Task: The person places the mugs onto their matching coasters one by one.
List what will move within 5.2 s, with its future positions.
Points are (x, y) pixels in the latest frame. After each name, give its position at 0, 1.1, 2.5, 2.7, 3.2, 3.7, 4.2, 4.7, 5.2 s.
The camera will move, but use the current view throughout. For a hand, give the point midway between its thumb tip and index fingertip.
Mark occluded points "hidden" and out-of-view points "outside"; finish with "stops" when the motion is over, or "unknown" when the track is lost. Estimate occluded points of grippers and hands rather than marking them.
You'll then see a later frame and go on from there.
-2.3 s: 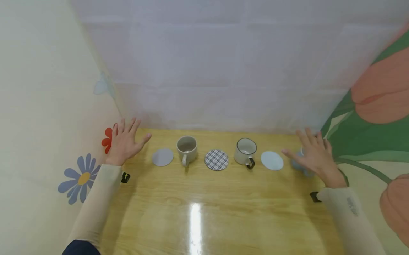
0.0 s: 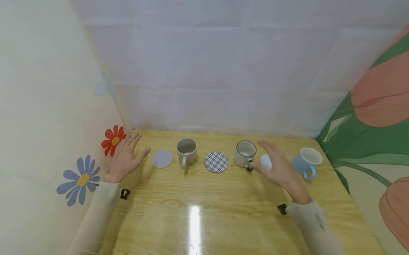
left hand: (146, 142) (149, 146) (154, 154) (154, 154) (156, 156) (157, 159) stops
right hand: (259, 153) (244, 157) (228, 166) (225, 167) (222, 166) (219, 166) (217, 166) (215, 165) (211, 166)

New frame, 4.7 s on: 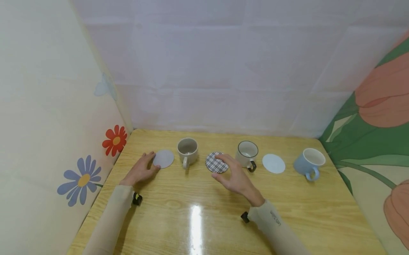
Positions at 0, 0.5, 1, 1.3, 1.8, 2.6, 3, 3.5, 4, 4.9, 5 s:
right hand: (216, 166) (212, 166) (208, 168) (206, 167) (202, 168) (197, 169) (195, 168) (191, 168) (187, 168) (183, 168) (183, 168)

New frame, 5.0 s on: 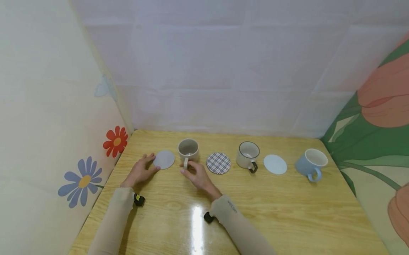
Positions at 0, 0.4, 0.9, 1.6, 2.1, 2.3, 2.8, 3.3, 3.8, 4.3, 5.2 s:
grey-beige mug: (189, 152) (189, 152) (188, 152) (187, 152) (186, 152) (185, 151) (184, 150) (183, 149) (181, 148) (177, 147) (170, 146)
right hand: (183, 169) (184, 168) (187, 167) (189, 167) (188, 167) (188, 166) (186, 165) (185, 164) (183, 163) (180, 162) (174, 161)

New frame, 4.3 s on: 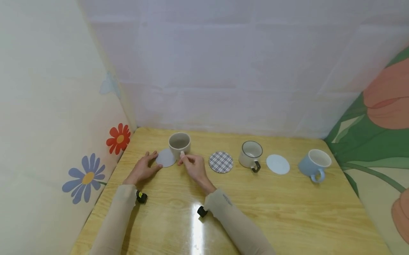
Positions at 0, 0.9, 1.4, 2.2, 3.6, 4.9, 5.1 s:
grey-beige mug: (180, 146) (173, 144) (168, 147) (167, 144) (166, 147) stops
right hand: (182, 160) (177, 160) (175, 159) (171, 156) (170, 159) (168, 161) (167, 161)

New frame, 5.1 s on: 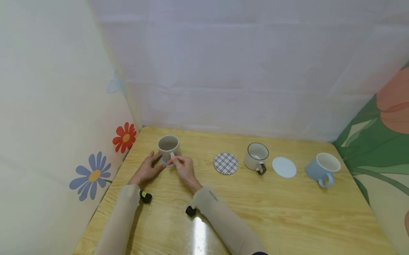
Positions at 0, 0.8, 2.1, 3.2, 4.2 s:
right hand: (172, 161) (167, 164) (168, 164) (176, 167) (190, 169)

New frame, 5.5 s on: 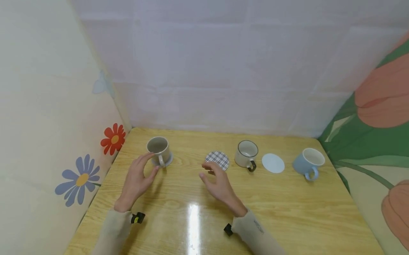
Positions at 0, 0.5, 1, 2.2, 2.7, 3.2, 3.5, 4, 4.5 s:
left hand: (158, 162) (162, 163) (167, 162) (185, 160) (192, 160) (198, 160) (199, 160) (201, 160) (204, 159)
right hand: (203, 170) (210, 171) (218, 169) (237, 164) (243, 162) (248, 161) (250, 160) (256, 159) (258, 160)

